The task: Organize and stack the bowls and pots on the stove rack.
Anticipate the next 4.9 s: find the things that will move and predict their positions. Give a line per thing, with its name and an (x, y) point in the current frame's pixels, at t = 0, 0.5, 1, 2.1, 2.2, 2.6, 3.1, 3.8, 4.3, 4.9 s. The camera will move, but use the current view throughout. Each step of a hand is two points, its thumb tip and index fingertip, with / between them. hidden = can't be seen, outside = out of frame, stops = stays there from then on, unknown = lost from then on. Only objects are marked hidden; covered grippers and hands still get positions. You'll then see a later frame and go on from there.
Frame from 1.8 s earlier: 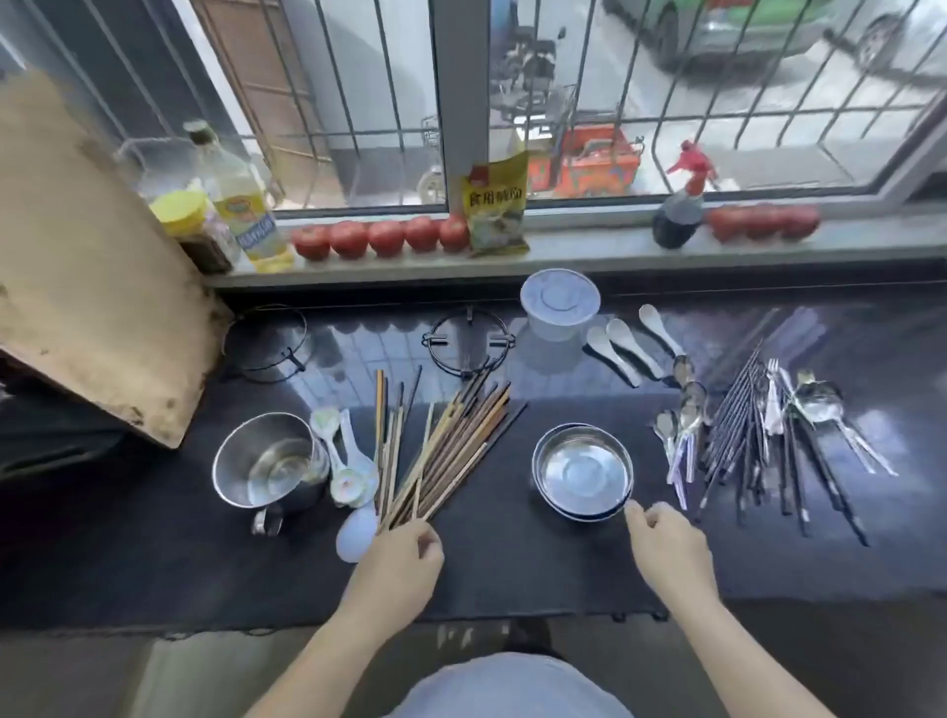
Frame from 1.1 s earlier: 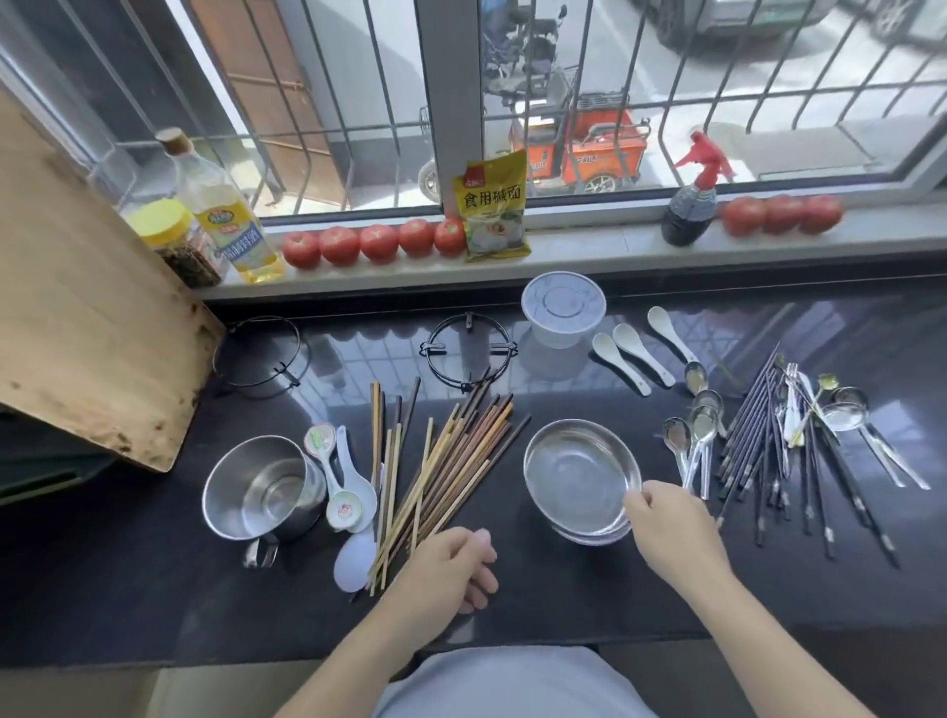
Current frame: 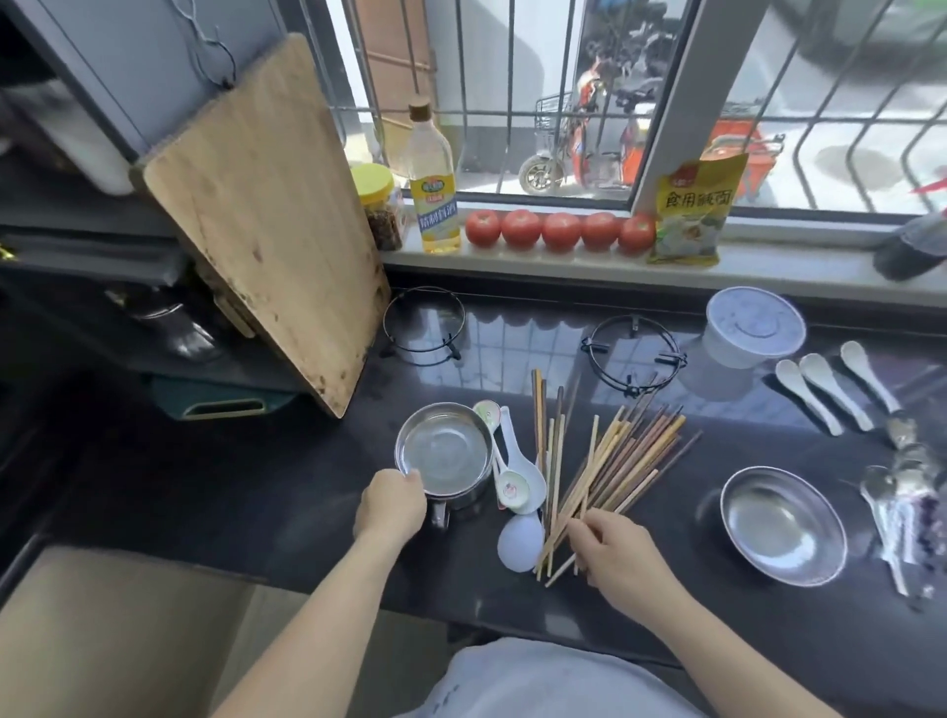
footed steel bowl: (783, 526) (783, 523) (531, 425) (441, 450) stops
black pronged stove rack: (633, 352) (633, 352) (633, 352) (633, 352) (633, 352) (631, 342) (532, 346) (437, 319) (438, 323) (442, 333)
left hand: (409, 475)/(413, 500) (536, 506)/(514, 536) (539, 474)/(548, 469) (404, 442)/(395, 404) (422, 421)/(416, 389) (406, 388)/(410, 374) (402, 355)/(399, 330) (403, 331)/(405, 328) (400, 328)/(398, 343) (416, 357)/(414, 354)
right hand: (575, 519)/(585, 557) (789, 563)/(777, 582) (587, 429)/(570, 417) (535, 404)/(536, 393) (595, 392)/(594, 382) (630, 385)/(628, 374) (563, 301)/(561, 306) (486, 343)/(464, 345) (474, 334)/(468, 345) (475, 334)/(475, 348)

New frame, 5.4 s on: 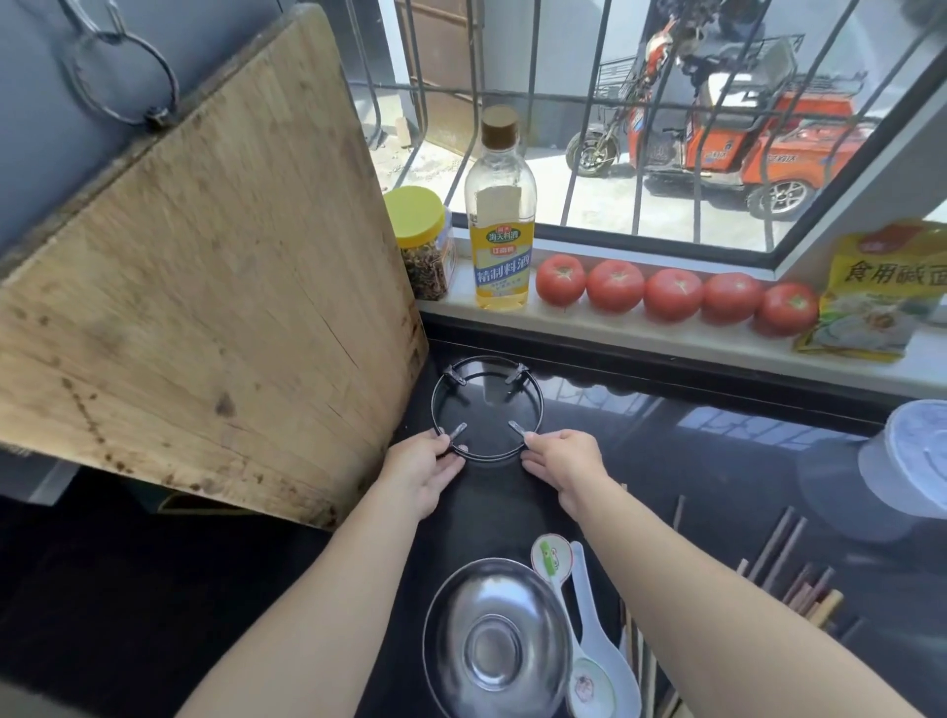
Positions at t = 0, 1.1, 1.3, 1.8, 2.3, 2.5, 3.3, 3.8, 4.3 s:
left hand: (448, 446)/(452, 435) (454, 453)/(448, 456) (460, 465)/(453, 466) (459, 436)/(453, 453) (449, 442)/(453, 455) (450, 438)/(453, 452) (450, 444)/(452, 457) (452, 437)/(455, 451) (477, 399)/(453, 358)
right hand: (525, 437)/(531, 444) (538, 436)/(538, 445) (541, 440)/(541, 446) (539, 430)/(547, 436) (535, 435)/(542, 442) (535, 432)/(542, 441) (537, 437)/(544, 442) (534, 434)/(545, 434) (529, 409)/(530, 385)

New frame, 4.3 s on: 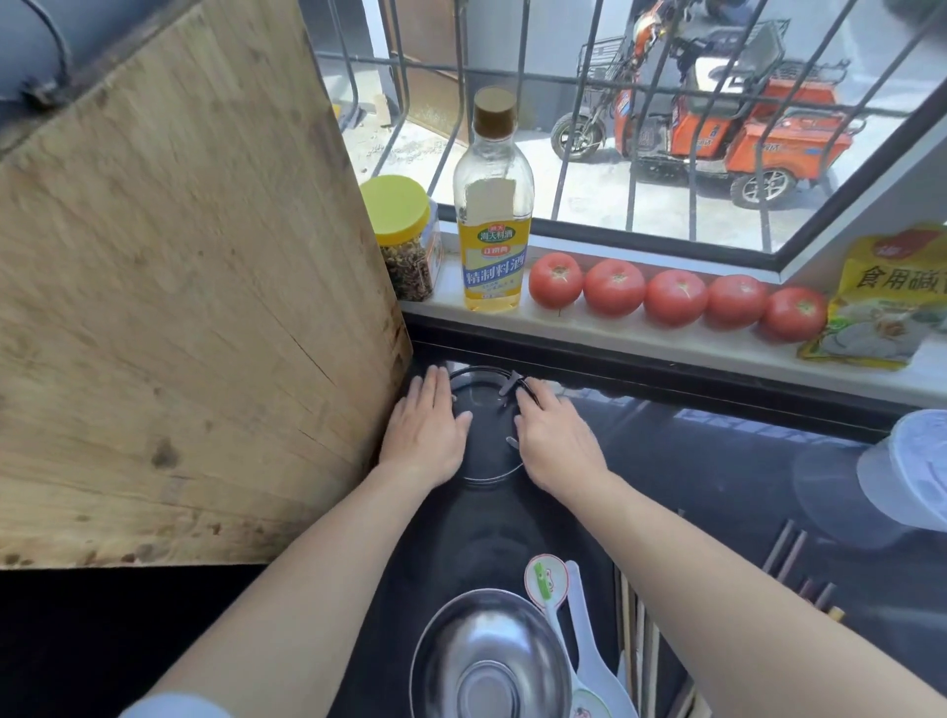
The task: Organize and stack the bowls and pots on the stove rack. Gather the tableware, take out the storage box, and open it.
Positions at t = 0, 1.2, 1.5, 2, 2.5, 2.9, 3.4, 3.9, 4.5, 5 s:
footed steel bowl: (490, 669) (490, 669) (472, 661) (425, 644) (473, 402) (483, 387) (474, 369) stops
steel pot with handle: hidden outside (471, 700) (424, 683) (485, 460) (489, 440) (485, 415) stops
black pronged stove rack: (485, 423) (481, 459) (481, 459) (481, 436) (498, 456) stops
round clear lidded container: (910, 469) (910, 469) (910, 469) (910, 469) (910, 469) (910, 469) (943, 461) (597, 400) stops
white patterned plastic spoons: (562, 640) (562, 640) (562, 640) (562, 640) (562, 640) (562, 640) (562, 640) (562, 640) (562, 640) (638, 657)
white rice paddles: (595, 665) (595, 665) (595, 665) (595, 665) (595, 665) (595, 665) (595, 665) (595, 665) (595, 665) (614, 634)
left hand: (466, 409)/(439, 364) outside outside outside (452, 480)/(457, 508) (476, 455)/(474, 469) (502, 594)/(508, 598) (498, 523)/(501, 512) (500, 518)/(471, 495) outside/(668, 650)
right hand: (521, 419)/(521, 392) (576, 708)/(560, 703) outside (530, 482)/(529, 442) (600, 498)/(609, 446) (705, 547)/(703, 516) outside (643, 443)/(623, 456) (690, 563)/(681, 535) outside

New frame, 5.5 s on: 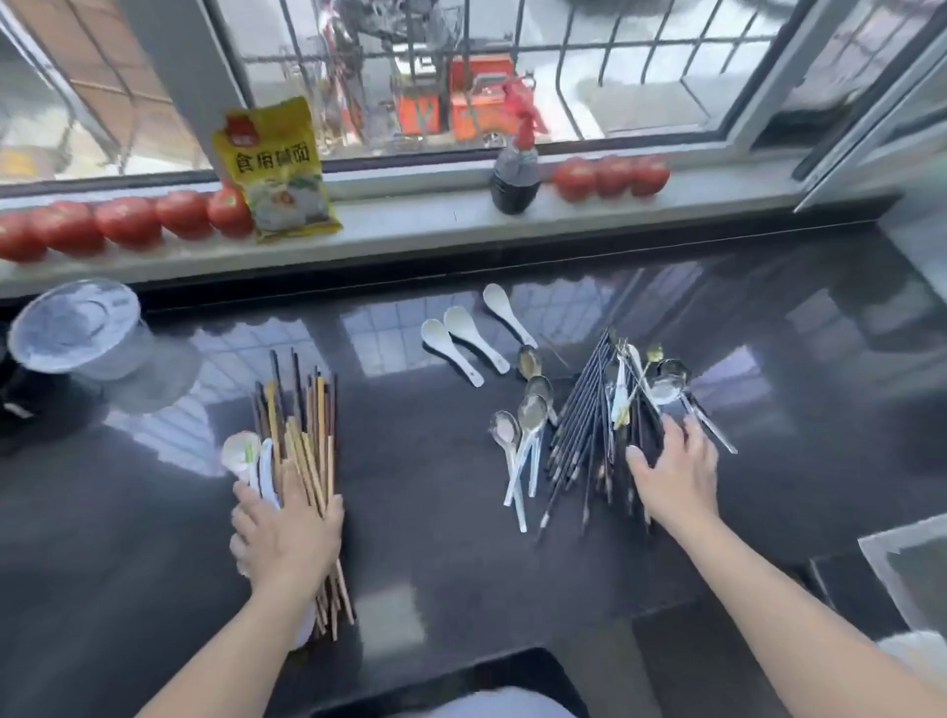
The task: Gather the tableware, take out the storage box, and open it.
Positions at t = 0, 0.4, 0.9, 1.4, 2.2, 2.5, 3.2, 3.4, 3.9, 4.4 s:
translucent rectangular storage box: hidden hidden hidden hidden hidden outside outside outside outside (908, 322)
bunch of wooden chopsticks: (306, 474) (320, 469) (326, 461) (322, 465) (320, 477) stops
bunch of black chopsticks: (599, 426) (603, 428) (481, 440) (418, 499) stops
white patterned plastic spoons: (249, 477) (266, 467) (268, 494) (263, 475) (259, 478) (268, 490) stops
white rice paddles: (277, 518) (293, 523) (296, 534) (291, 500) (296, 524) stops
bunch of steel spoons: (522, 432) (522, 432) (441, 448) (360, 454) stops
slim gold spoon: (636, 388) (625, 388) (487, 404) (401, 436) stops
small steel ladle: (675, 394) (647, 392) (511, 400) (437, 428) stops
left hand: (337, 496)/(285, 466) (351, 484)/(298, 453) (398, 501)/(366, 454) (353, 499)/(319, 456) (331, 497)/(308, 448) (454, 439)/(465, 423) (785, 351)/(773, 355) (786, 308)/(773, 318) (800, 297)/(790, 306) (771, 344)/(768, 338)
right hand: (635, 446)/(668, 420) (622, 404)/(667, 378) (481, 447)/(538, 396) (453, 390)/(479, 362) (511, 432)/(480, 397) (663, 463)/(637, 444) (891, 368)/(880, 365) outside outside outside

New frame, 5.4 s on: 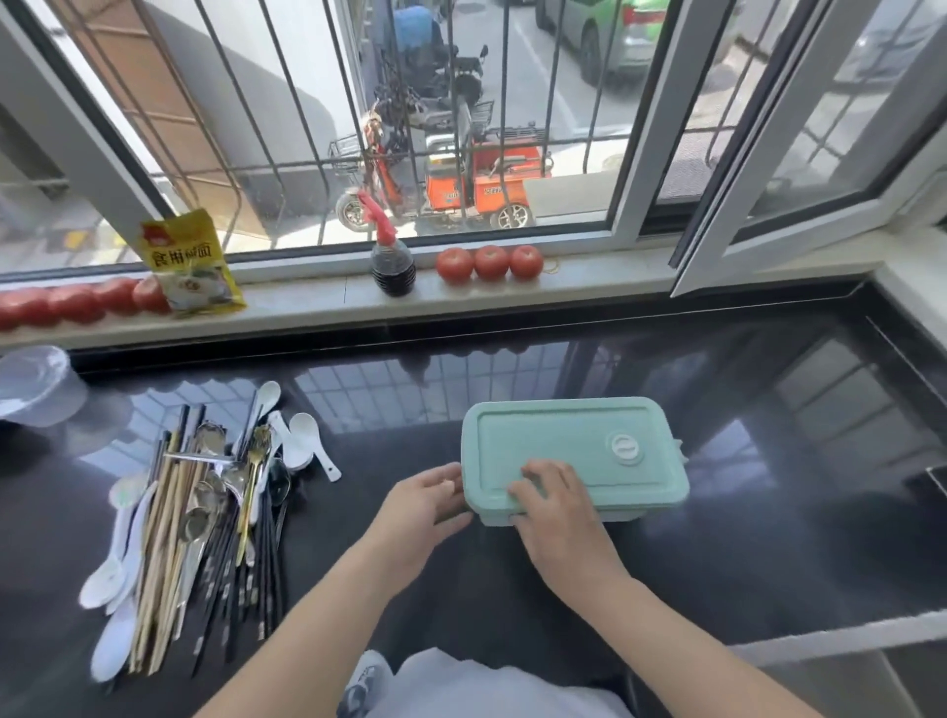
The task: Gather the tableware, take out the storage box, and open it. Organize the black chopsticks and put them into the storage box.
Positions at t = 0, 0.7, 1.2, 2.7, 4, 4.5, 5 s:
translucent rectangular storage box: (573, 474) (627, 466) (614, 455) (396, 478) stops
mint green box lid: (573, 452) (622, 447) (737, 300) hidden hidden hidden hidden
bunch of black chopsticks: (247, 563) (247, 563) (247, 563) (247, 563) (247, 563) (168, 591) (140, 609)
left hand: (444, 491)/(470, 475) (509, 523)/(532, 492) (505, 486)/(504, 484) (115, 671)/(131, 662) (90, 604)/(109, 602) (118, 571)/(146, 572) (94, 597)/(123, 593)
right hand: (521, 524)/(516, 501) (549, 512)/(566, 509) (733, 332)/(753, 331) (260, 570)/(282, 566) (254, 575)/(258, 596) (109, 628)/(124, 655) (267, 600)/(280, 611)

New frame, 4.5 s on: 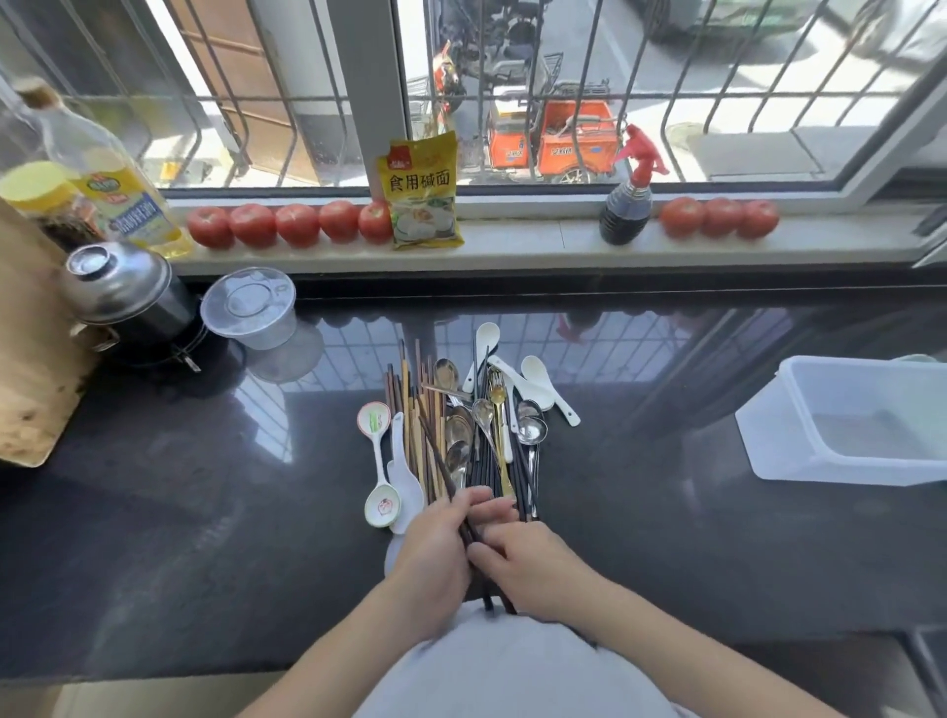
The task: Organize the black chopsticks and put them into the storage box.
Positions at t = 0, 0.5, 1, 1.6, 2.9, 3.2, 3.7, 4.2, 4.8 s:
bunch of black chopsticks: (462, 518) (424, 533) (457, 510) (405, 546) (399, 561) (413, 553) (400, 565) (417, 548) (426, 520)
left hand: (468, 493)/(489, 496) (430, 516)/(450, 515) (462, 496)/(485, 497) (412, 530)/(421, 530) (412, 545)/(414, 547) (425, 538)/(432, 543) (416, 551)/(414, 555) (428, 531)/(442, 538) (432, 498)/(447, 503)
right hand: (471, 546)/(490, 572) (560, 535)/(566, 546) (477, 542)/(482, 559) (516, 492)/(533, 502) (546, 458)/(552, 470) (565, 460)/(587, 455) (521, 495)/(547, 494) (531, 509)/(532, 534) (445, 517)/(444, 548)

